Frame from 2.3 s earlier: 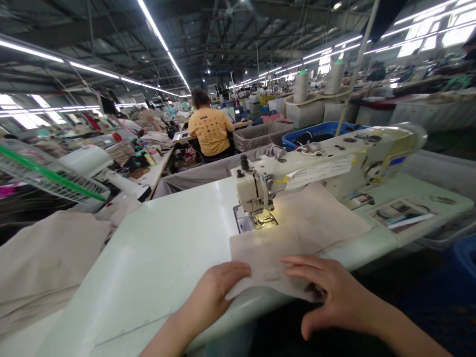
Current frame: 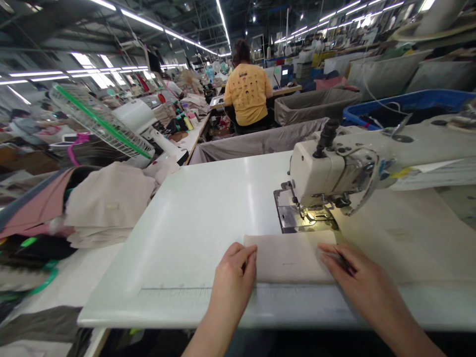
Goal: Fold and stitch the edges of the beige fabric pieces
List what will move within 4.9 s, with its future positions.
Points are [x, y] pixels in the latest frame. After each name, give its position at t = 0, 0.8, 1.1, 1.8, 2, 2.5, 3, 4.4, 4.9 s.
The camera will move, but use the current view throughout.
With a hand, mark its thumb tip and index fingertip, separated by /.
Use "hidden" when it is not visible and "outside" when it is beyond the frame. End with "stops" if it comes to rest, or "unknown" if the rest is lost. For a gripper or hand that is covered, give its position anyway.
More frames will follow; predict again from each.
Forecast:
beige fabric piece: [290, 258] [287, 255] [286, 255] [285, 250] [280, 232] [291, 219] [290, 219] [283, 193] [283, 193]
small dark thread snips: [344, 263] [346, 258] [345, 257] [332, 260] [318, 257] [311, 254] [308, 252] [310, 237] [310, 236]
left hand: [253, 252]/[261, 249] [254, 248]/[259, 251] [254, 249]/[258, 251] [252, 240]/[255, 241] [272, 220]/[264, 215] [291, 208]/[292, 198] [291, 208]/[294, 196] [294, 224]/[304, 220] [293, 223]/[302, 214]
right hand: [324, 255]/[319, 250] [329, 247]/[324, 257] [328, 247]/[323, 255] [328, 257]/[322, 254] [314, 255]/[311, 249] [308, 252]/[306, 246] [307, 250]/[305, 248] [315, 238]/[301, 228] [315, 238]/[302, 229]

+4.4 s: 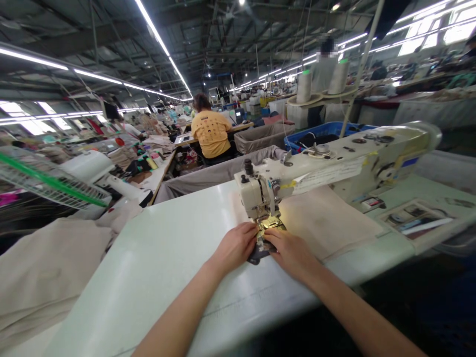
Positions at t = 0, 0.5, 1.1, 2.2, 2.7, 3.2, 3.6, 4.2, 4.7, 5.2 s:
beige fabric piece: [242, 214] [242, 214] [235, 255] [230, 231] [228, 230] [223, 244] [246, 272] [245, 257] [231, 253] [231, 249]
small dark thread snips: [270, 247] [269, 246] [279, 265] [269, 246] [270, 256] [277, 249] [290, 249] [285, 272] [279, 265] [279, 263]
left hand: [255, 239]/[263, 233] [255, 238]/[261, 228] [269, 271]/[272, 258] [260, 237]/[261, 233] [259, 237]/[262, 230] [258, 245]/[260, 237] [231, 247]/[233, 247] [233, 252]/[234, 251] [267, 249]/[266, 234] [266, 247]/[266, 233]
right hand: [273, 247]/[262, 241] [273, 246]/[263, 242] [281, 265]/[270, 255] [270, 244]/[267, 241] [272, 255]/[266, 251] [280, 250]/[272, 242] [285, 245]/[279, 236] [296, 271]/[276, 269] [291, 266]/[271, 259] [289, 264]/[270, 257]

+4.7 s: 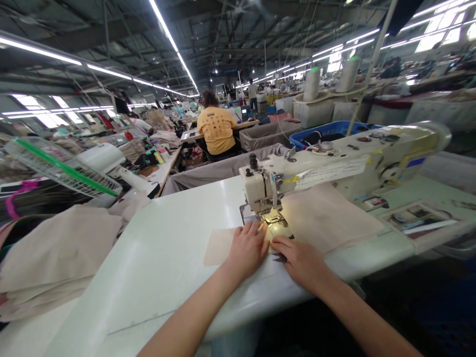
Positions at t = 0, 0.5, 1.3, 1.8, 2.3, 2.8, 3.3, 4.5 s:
beige fabric piece: [233, 243] [233, 240] [238, 239] [233, 221] [231, 218] [231, 219] [233, 218] [270, 278]
small dark thread snips: [279, 257] [279, 255] [280, 258] [271, 238] [274, 245] [274, 246] [274, 245] [276, 255]
left hand: [268, 241]/[268, 227] [267, 239]/[267, 226] [270, 256]/[274, 250] [263, 234]/[264, 235] [261, 231]/[265, 227] [260, 231]/[265, 224] [260, 231]/[264, 222] [263, 240]/[266, 232]
right hand: [290, 258]/[271, 250] [288, 256]/[270, 249] [289, 257]/[270, 247] [275, 235]/[265, 236] [281, 245]/[266, 238] [281, 245]/[265, 238] [281, 245]/[266, 239] [273, 254]/[270, 251]

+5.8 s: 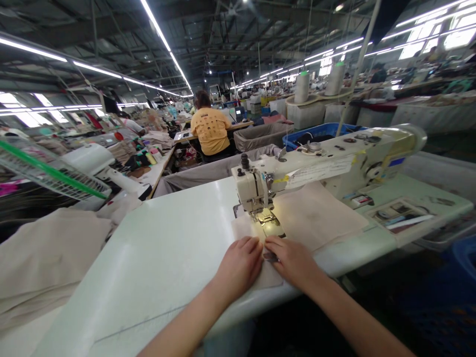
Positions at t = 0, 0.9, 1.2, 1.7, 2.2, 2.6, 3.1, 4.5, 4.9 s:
beige fabric piece: [260, 256] [256, 242] [256, 240] [241, 241] hidden hidden hidden hidden hidden
beige fabric piece: [318, 214] [318, 214] [318, 214] [318, 214] [318, 214] [317, 213] [317, 213] [240, 249] [233, 251]
small dark thread snips: [271, 257] [274, 240] [274, 240] [273, 242] [313, 240] [310, 256] [318, 249] [277, 246] [278, 250]
left hand: [261, 259]/[264, 253] [257, 250]/[260, 237] [258, 251]/[259, 234] [248, 273]/[250, 258] [232, 231]/[234, 223] [232, 230]/[233, 222] [263, 239]/[270, 224] [216, 256]/[218, 257] [210, 267]/[208, 248]
right hand: [273, 257]/[263, 250] [278, 241]/[271, 238] [279, 242]/[271, 238] [276, 244]/[270, 240] [308, 241]/[300, 238] [310, 256]/[298, 253] [313, 241]/[304, 241] [267, 249]/[269, 253] [265, 248]/[268, 252]

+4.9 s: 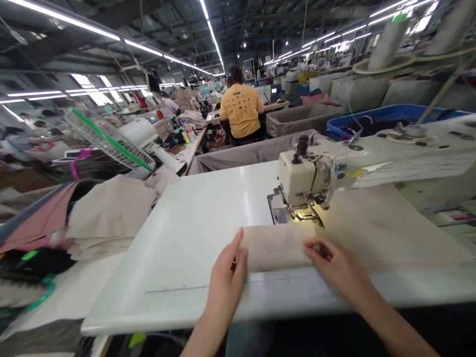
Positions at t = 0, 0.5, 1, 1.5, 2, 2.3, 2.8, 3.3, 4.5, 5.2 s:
left hand: [244, 252]/[241, 233] [245, 255]/[252, 250] [243, 256]/[250, 251] [241, 253]/[249, 251] [243, 251]/[249, 255] [243, 251]/[246, 254] [243, 251]/[245, 254] stops
right hand: [306, 247]/[307, 251] [308, 251]/[307, 253] [307, 250]/[308, 253] [305, 249]/[307, 252] [307, 244]/[301, 248] [307, 245]/[302, 251] [306, 243]/[300, 246] [304, 249]/[297, 250] stops

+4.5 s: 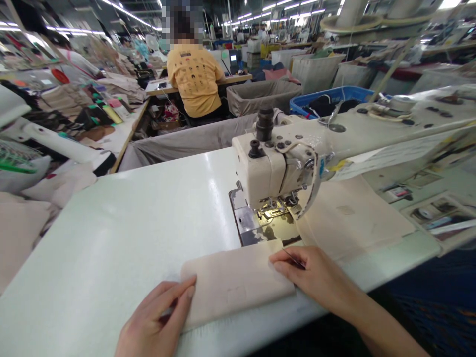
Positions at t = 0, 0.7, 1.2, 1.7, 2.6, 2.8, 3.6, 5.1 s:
beige fabric piece: [235, 282] [235, 281] [238, 275] [247, 227] [249, 223] [249, 223] [236, 201] [221, 251]
small dark thread snips: [296, 262] [290, 269] [287, 279] [270, 267] [268, 257] [268, 255] [266, 239] [277, 261]
left hand: [193, 292]/[196, 283] [196, 292]/[197, 283] [197, 278]/[201, 270] [246, 214]/[245, 201] [247, 207]/[251, 194] unknown
right hand: [276, 263]/[267, 264] [278, 266]/[265, 261] [282, 268]/[278, 264] [272, 262]/[264, 255] [270, 254]/[267, 253] [269, 252]/[268, 252] [274, 239]/[259, 230] [283, 261]/[267, 250]

